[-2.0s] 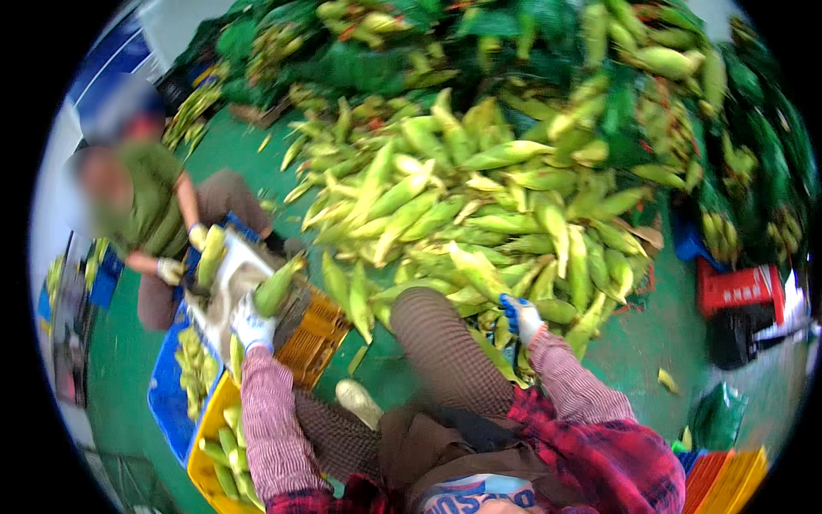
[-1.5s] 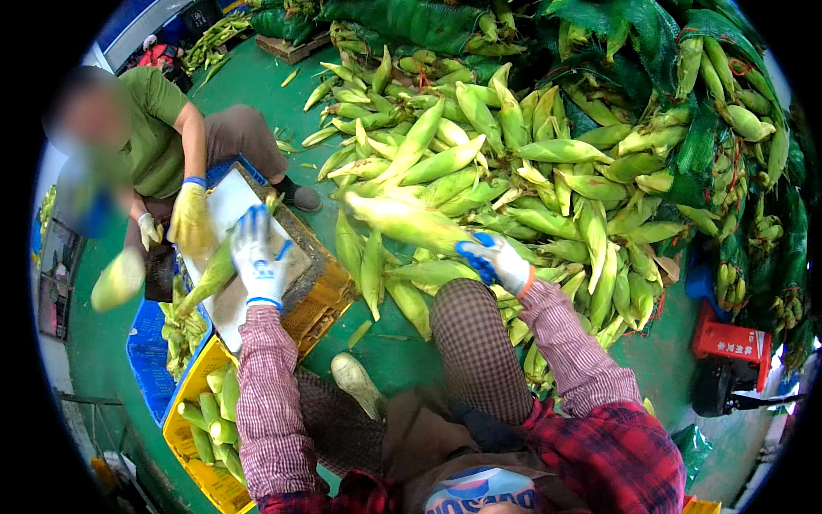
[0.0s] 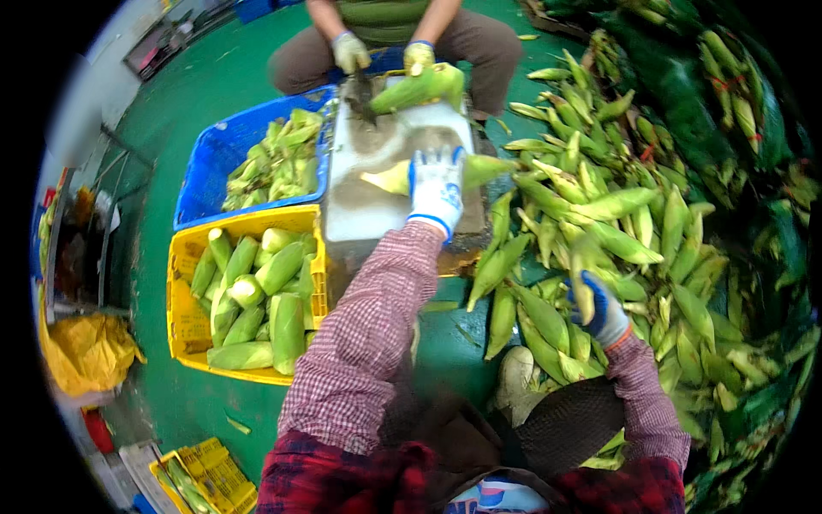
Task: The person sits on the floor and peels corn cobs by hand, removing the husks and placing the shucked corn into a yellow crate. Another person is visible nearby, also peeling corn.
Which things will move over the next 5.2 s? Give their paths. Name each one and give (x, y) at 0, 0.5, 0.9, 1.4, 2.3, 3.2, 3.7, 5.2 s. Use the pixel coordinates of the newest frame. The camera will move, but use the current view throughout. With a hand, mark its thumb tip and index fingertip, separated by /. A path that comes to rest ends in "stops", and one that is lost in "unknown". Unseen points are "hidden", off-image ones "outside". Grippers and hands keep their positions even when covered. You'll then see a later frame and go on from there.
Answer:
green corn cob: (439, 173) (561, 148) (561, 148) (561, 148) (561, 148) hidden hidden hidden
green corn cob: (584, 276) (543, 204) (499, 174) (474, 190) (440, 145) stops
green corn cob: (616, 204) (616, 204) (616, 204) (608, 249) (562, 238) (472, 196) (473, 201) (512, 224)
green corn cob: (657, 390) (657, 390) (657, 390) (657, 390) (657, 390) (658, 391) (656, 379) (590, 345)
left hand: (456, 181)/(462, 148) (511, 204)/(515, 191) (462, 205)/(453, 158) (432, 217)/(433, 174) (500, 221)/(497, 195) (432, 213)/(440, 169) (445, 205)/(447, 174) (469, 227)/(449, 182)
right hand: (587, 275)/(572, 281) (489, 296)/(507, 266) (594, 253)/(610, 248) (611, 247)/(609, 242) (535, 263)/(537, 236) (630, 411)/(631, 414) (629, 395)/(642, 406) (562, 371)/(592, 369)

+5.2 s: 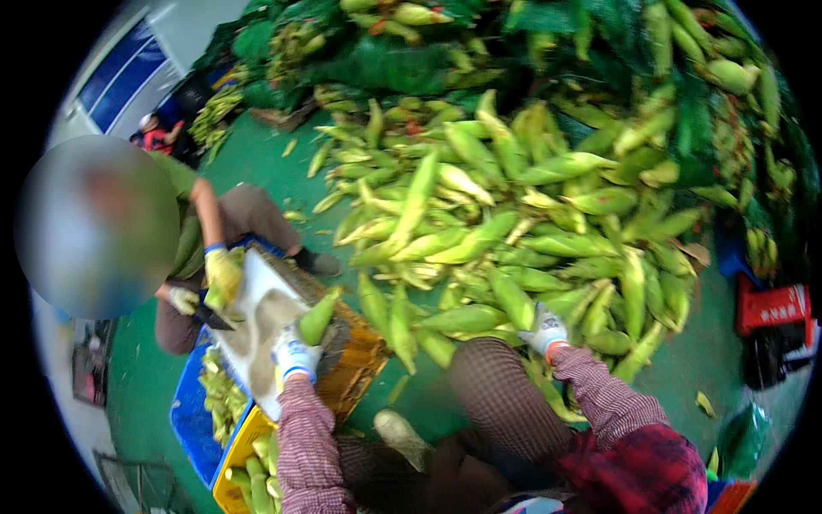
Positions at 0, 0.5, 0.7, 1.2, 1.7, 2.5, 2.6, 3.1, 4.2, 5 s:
green corn cob: (315, 323) (311, 315) (309, 316) (236, 331) (236, 331) (236, 331) (236, 331) (236, 331) hidden hidden
green corn cob: (511, 298) (486, 264) (489, 261) (470, 284) (342, 293) (302, 321) (290, 314) (269, 308) hidden hidden
green corn cob: hidden hidden hidden hidden hidden (595, 338) (594, 338) (491, 294) (289, 321) (221, 309)
green corn cob: hidden hidden hidden hidden hidden (643, 346) (643, 346) hidden (623, 363) (457, 294)
left hand: (330, 336)/(297, 322) (318, 347)/(295, 324) (315, 347)/(295, 323) (316, 316)/(301, 299) (353, 329)/(319, 288) (297, 351)/(276, 319) (285, 346)/(264, 315) (391, 322)/(363, 277) (288, 349)/(269, 325) (360, 318)/(356, 273)
right hand: (520, 335)/(544, 303) (482, 287)/(505, 256) (483, 282)/(507, 258) (492, 265)/(482, 272) (380, 310)/(376, 279) (589, 356)/(593, 328) (588, 349)/(592, 329) (542, 277)/(525, 254) (593, 377)/(601, 381) (468, 334)/(478, 294)

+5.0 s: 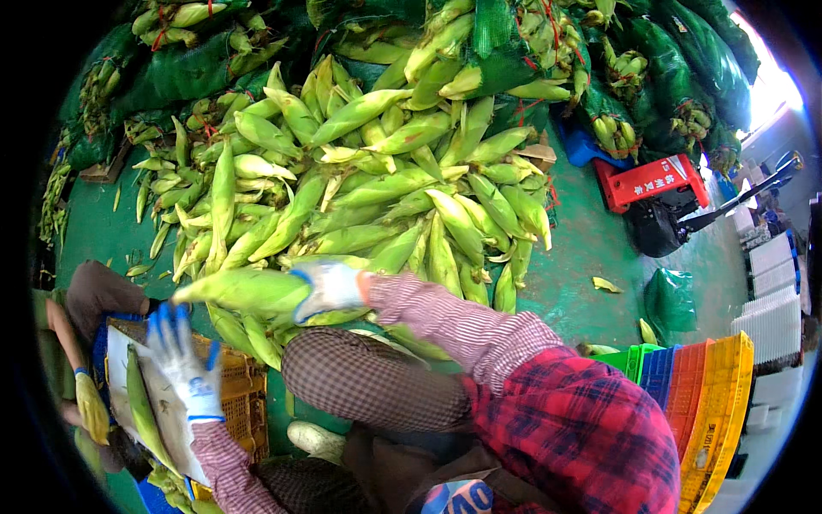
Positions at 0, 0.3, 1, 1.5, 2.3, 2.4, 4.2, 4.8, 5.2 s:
green corn cob: (254, 292) (225, 332) (177, 378) (179, 397) (172, 400) (169, 401) hidden (104, 404) (104, 404)
green corn cob: (442, 260) (442, 260) (443, 267) (430, 287) (340, 276) (337, 272) (178, 403) (156, 454) (123, 413)
green corn cob: hidden hidden hidden hidden hidden hidden (391, 266) (242, 300) (196, 328)
left hand: (204, 351)/(174, 310) (232, 358)/(205, 313) (193, 407)/(162, 383) (198, 394)/(168, 378) (188, 396)/(162, 380) (183, 397)/(159, 382) (197, 387)/(170, 378) (166, 368)/(132, 362) (208, 368)/(165, 338)
right hand: (298, 323)/(297, 276) (250, 329)/(235, 293) (436, 311)/(460, 298) (474, 334)/(464, 332) (410, 296)/(394, 283) (412, 295)/(395, 282) (413, 230)/(416, 234) (301, 234)/(286, 231) (234, 296)/(230, 286)

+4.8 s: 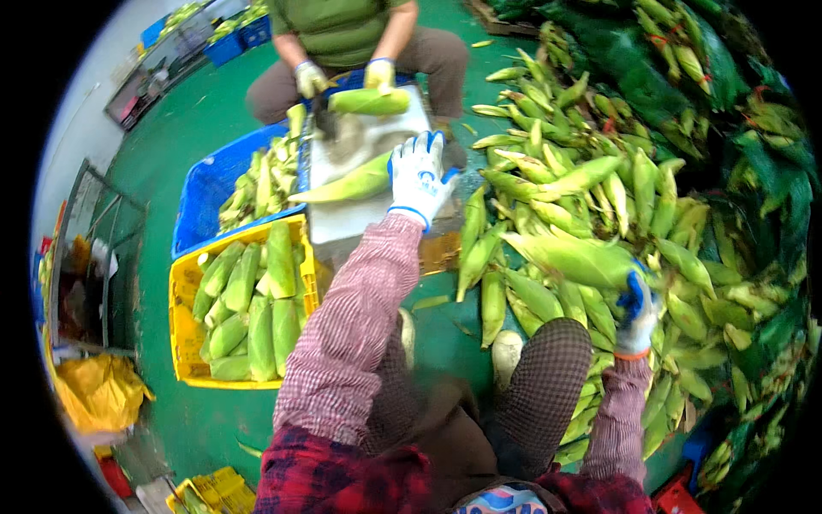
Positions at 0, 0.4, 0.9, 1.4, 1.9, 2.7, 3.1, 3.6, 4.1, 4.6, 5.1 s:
green corn cob: (357, 182) (388, 133) (388, 133) (388, 133) (388, 133) (388, 133) hidden hidden hidden hidden hidden
green corn cob: (574, 260) (504, 205) (397, 179) (389, 172) (414, 186) (403, 144) (352, 121) hidden hidden hidden hidden
green corn cob: (530, 399) (530, 399) (530, 399) (543, 366) (576, 380) (456, 188) (414, 186) (416, 191) (394, 181) (354, 114) (354, 114)
green corn cob: (492, 306) (492, 306) (492, 306) (492, 306) (492, 306) (492, 306) (492, 306) (487, 304) (476, 280) (446, 189) (390, 176)
left hand: (453, 180)/(441, 136) (484, 233)/(497, 179) (388, 201)/(395, 164) (382, 199)/(387, 160) (410, 212)/(408, 170) (422, 162)/(407, 131) (411, 202)/(413, 164) (408, 212)/(420, 166) (397, 191)/(403, 155) (433, 222)/(430, 175) (391, 191)/(407, 160)
right hand: (633, 289)/(628, 274) (589, 259)/(581, 244) (542, 407)/(547, 411) (520, 369)/(528, 368) (584, 376)/(600, 368) (518, 164)/(510, 168) (481, 259)/(481, 254) (474, 315)/(491, 307) (483, 306)/(470, 299) (424, 321)/(421, 314) (455, 414)/(455, 415)

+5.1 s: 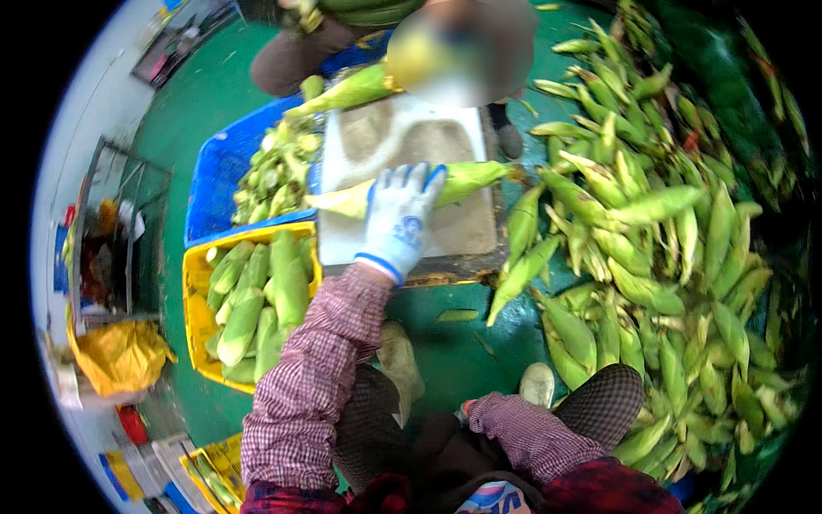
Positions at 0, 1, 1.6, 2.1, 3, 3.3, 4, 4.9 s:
yellow plastic crate: (250, 306) (250, 306) (253, 344) (249, 333) (292, 458) (296, 495) (301, 509) (297, 504)
green corn cob: (417, 190) (389, 206) stops
left hand: (418, 211)/(442, 171) (295, 448)/(281, 441) (255, 448)/(242, 438) (234, 355)/(240, 357) (350, 502)/(350, 503) outside unknown
right hand: (462, 430)/(463, 426) (383, 308)/(384, 315) (336, 282)/(335, 288) (344, 283)/(337, 285) (270, 391)/(265, 393) (258, 443)/(251, 447) (260, 485)/(253, 479) outside

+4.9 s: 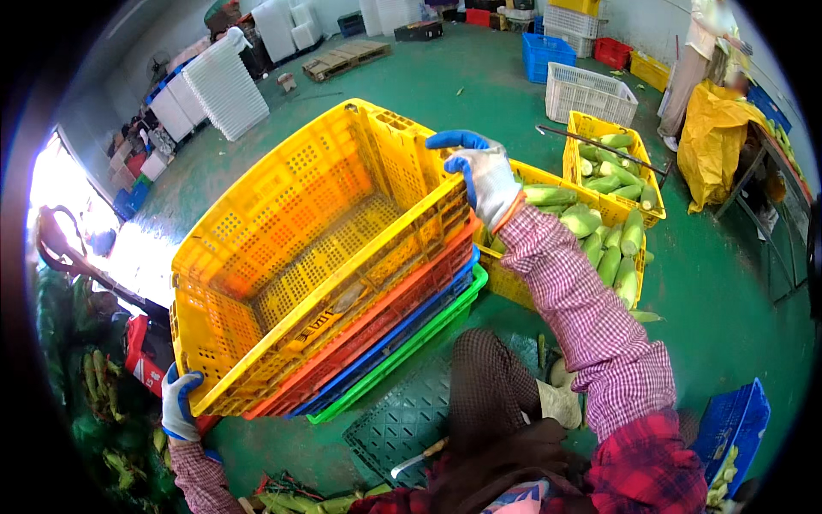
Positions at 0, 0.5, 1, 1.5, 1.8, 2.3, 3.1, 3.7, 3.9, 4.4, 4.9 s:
yellow plastic crate: (315, 263) (296, 80) (773, 361) (752, 415) (708, 419) (704, 449) (701, 459) stops

